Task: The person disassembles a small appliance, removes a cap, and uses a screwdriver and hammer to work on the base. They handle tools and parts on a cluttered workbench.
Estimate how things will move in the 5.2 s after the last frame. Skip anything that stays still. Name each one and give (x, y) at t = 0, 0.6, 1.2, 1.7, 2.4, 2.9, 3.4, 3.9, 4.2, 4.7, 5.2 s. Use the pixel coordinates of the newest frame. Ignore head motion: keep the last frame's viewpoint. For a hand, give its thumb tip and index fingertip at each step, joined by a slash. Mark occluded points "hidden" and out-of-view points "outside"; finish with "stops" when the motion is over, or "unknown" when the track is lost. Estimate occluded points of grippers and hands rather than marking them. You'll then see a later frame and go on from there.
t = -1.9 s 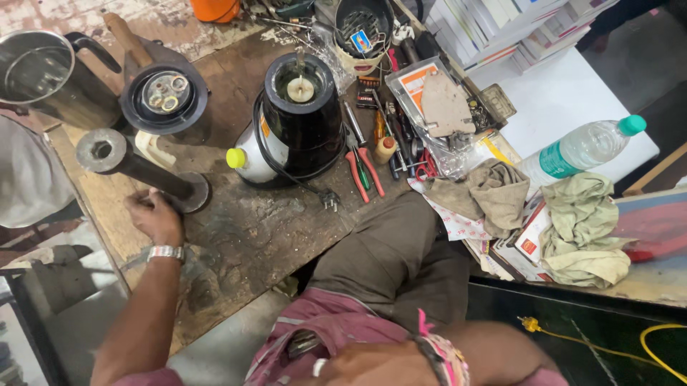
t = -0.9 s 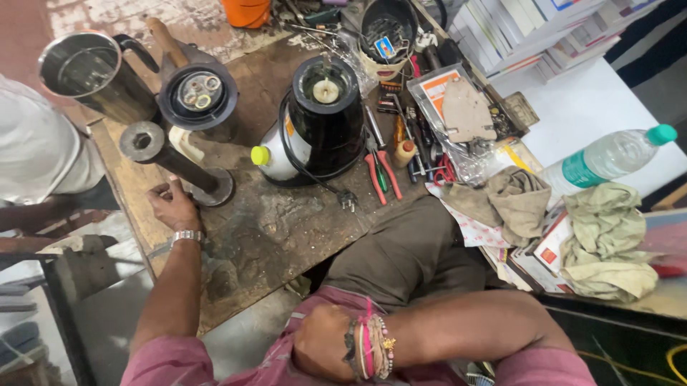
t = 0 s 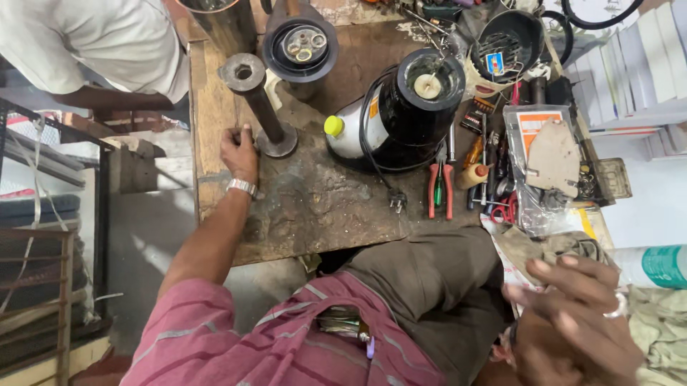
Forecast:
plastic packet with orange label: (537, 134) (537, 134) (537, 134) (537, 134) (537, 134) (537, 134) (537, 134) (545, 141) (546, 137) (558, 147) (499, 198)
beige iron-shaped mica plate: (553, 159) (553, 159) (553, 159) (553, 159) (553, 159) (553, 159) (553, 159) (567, 166) (567, 165) (570, 167) (528, 228)
small cream bottle with red cap: (473, 175) (473, 175) (473, 175) (473, 175) (473, 175) (483, 178) (483, 133) (485, 140) stops
left hand: (247, 124)/(245, 133) (385, 221)/(388, 198) (395, 238)/(402, 208) (396, 240)/(405, 209) (396, 237)/(405, 209) (397, 236)/(405, 209) (398, 233)/(406, 206) stops
right hand: (509, 302)/(544, 273) (416, 214)/(427, 196) (416, 220)/(421, 209) (424, 222)/(431, 211) (509, 181)/(508, 170) (471, 187)/(507, 157) (468, 147)/(502, 120) (509, 185)/(548, 159) (533, 179)/(550, 159) (577, 208)/(585, 183) (554, 213)/(560, 211)

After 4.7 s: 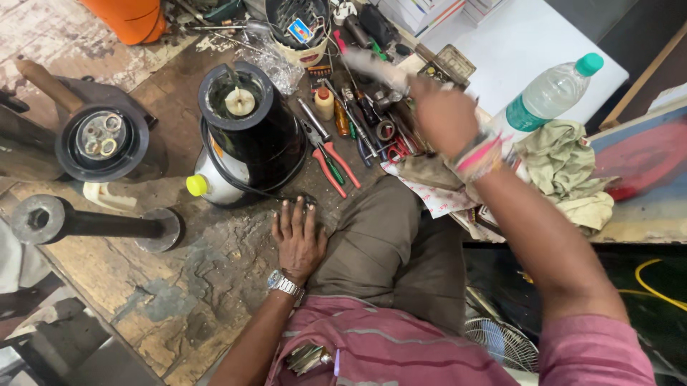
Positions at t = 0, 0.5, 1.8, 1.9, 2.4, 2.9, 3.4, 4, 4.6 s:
long red-handled screwdriver: hidden hidden (411, 89) (411, 89) (411, 89) hidden hidden hidden (321, 192)
plastic packet with orange label: (374, 69) (381, 134) (382, 125) (380, 122) (386, 105) (434, 49) (406, 68) (408, 83) (408, 83)
beige iron-shaped mica plate: (395, 77) (419, 139) (419, 120) (419, 116) (417, 113) (465, 75) (447, 93) (433, 107) (433, 107)
left hand: (322, 230)/(310, 205) (321, 229)/(312, 205) (327, 225)/(318, 201) (327, 225)/(317, 202) (326, 227)/(317, 202) (327, 227)/(318, 202) (328, 226)/(320, 202) (327, 228)/(318, 204) (328, 233)/(322, 214)
right hand: (427, 104)/(417, 80) (426, 114)/(430, 107) (388, 179)/(394, 126) (392, 170)/(392, 127) (409, 148)/(401, 112) (432, 85)/(438, 55) (419, 84)/(423, 77) (392, 42)/(391, 33) (365, 156)/(358, 152)

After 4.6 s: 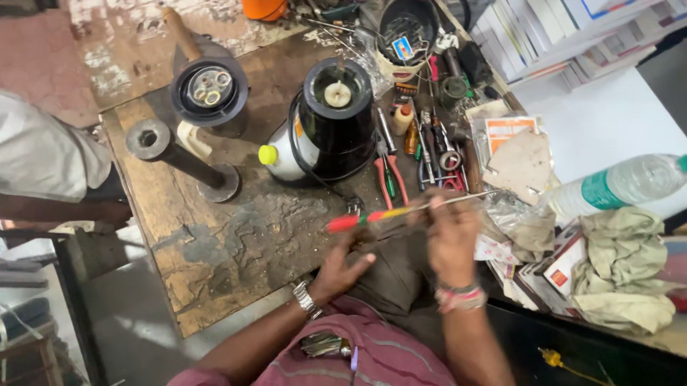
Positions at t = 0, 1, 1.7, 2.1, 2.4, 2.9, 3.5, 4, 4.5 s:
red-handled pliers: (388, 172) (396, 171) (443, 148) (474, 218) (570, 212) (589, 222) (645, 279) (548, 216) (596, 232)
long red-handled screwdriver: (386, 214) (320, 197) (359, 210) (464, 174) (452, 143) (452, 147) (451, 138) (449, 135) (450, 161)
left hand: (368, 252)/(369, 233) (328, 206)/(321, 188) (367, 222)/(364, 193) (489, 196)/(484, 161) (484, 163)/(471, 125) (470, 158)/(474, 133) (472, 141)/(471, 124) (466, 146)/(457, 133) (474, 167)/(464, 157)
right hand: (437, 198)/(431, 192) (397, 196)/(403, 181) (427, 173)/(444, 167) (452, 221)/(484, 201) (506, 224)/(553, 207) (527, 224)/(583, 208) (647, 246)/(646, 255) (525, 209)/(548, 191) (527, 234)/(569, 215)

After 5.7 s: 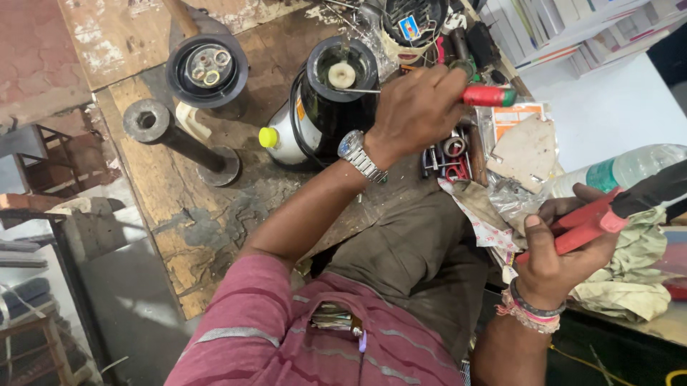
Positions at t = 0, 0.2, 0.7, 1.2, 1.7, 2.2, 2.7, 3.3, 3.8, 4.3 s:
white round coupler cap: (341, 75) (341, 75) (341, 75) (341, 75) (341, 75) (341, 75) (337, 67) (276, 121) (230, 161) (181, 179)
red-handled pliers: (601, 217) (597, 217) (587, 220) (428, 177) (427, 181) (390, 146) (393, 157) stops
long red-handled screwdriver: (440, 94) (447, 124) (450, 126) (392, 199) (410, 198) (375, 165) stops
left hand: (468, 102)/(458, 92) (469, 128)/(464, 117) (475, 141)/(472, 123) (386, 211)/(388, 201) (406, 193)/(405, 192) (348, 137)/(345, 122) (339, 77)/(332, 60) (258, 130)/(251, 123) (250, 176)/(244, 171) (201, 188)/(195, 184)
right hand: (537, 217)/(579, 197) (534, 216)/(576, 197) (524, 223)/(565, 202) (426, 205)/(448, 174) (426, 199)/(439, 170) (397, 177)/(407, 158) (403, 181)/(406, 166) stops

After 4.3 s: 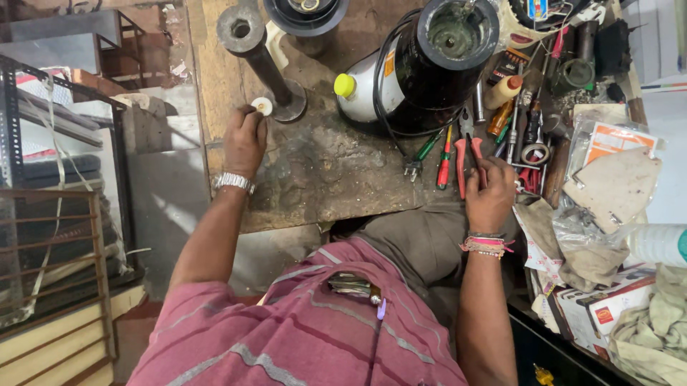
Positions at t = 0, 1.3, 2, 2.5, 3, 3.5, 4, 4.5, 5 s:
black and white mixer grinder base: (416, 73) (416, 73) (416, 73) (416, 73) (416, 73) (434, 68) (429, 123) (416, 135) (422, 113)
white round coupler cap: (261, 106) (267, 127) stops
black power cord with plug: (391, 136) (391, 136) (386, 122) (500, 51) (388, 13) (413, 23) (454, 38) stops
left hand: (265, 121)/(261, 114) (368, 175)/(361, 160) (386, 130)/(379, 124) (491, 29)/(486, 2) outside (447, 4)/outside (409, 94)/(420, 76) (346, 61)/(349, 69) (400, 208)/(386, 174)
right hand: (475, 172)/(481, 162) (447, 173)/(462, 153) (430, 174)/(423, 156) (432, 176)/(426, 164) (451, 169)/(460, 154) (507, 166)/(517, 152) (515, 167)/(470, 144) (485, 161)/(458, 147) (508, 94)/(483, 73)

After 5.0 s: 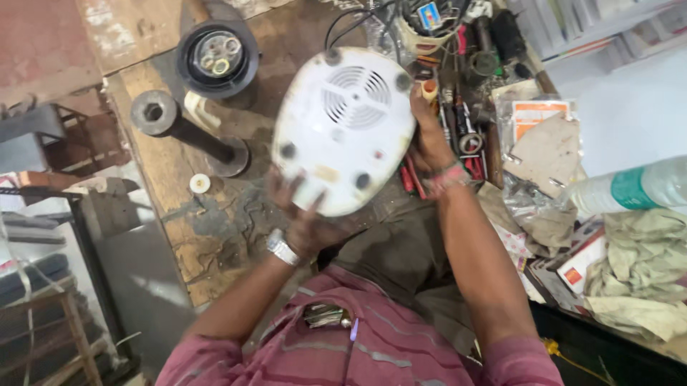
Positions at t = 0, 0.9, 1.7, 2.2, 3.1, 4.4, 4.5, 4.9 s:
black and white mixer grinder base: (343, 131) (353, 136) (346, 106) (341, 114) (338, 117) (327, 130) stops
amber-handled screwdriver: (429, 119) (429, 119) hidden hidden (448, 100) (456, 103) (457, 97) (448, 59)
left hand: (352, 222)/(325, 196) (316, 90)/(306, 51) (318, 22)/(319, 8) (321, 28)/(315, 18) (317, 31)/(318, 12) (322, 40)/(319, 30) stops
right hand: (414, 93)/(392, 79) (381, 187)/(384, 144) (412, 119)/(426, 98) (417, 126)/(434, 115) (442, 112)/(475, 84) (445, 98)/(513, 77) (444, 95)/(509, 73) (431, 61)/(489, 19)

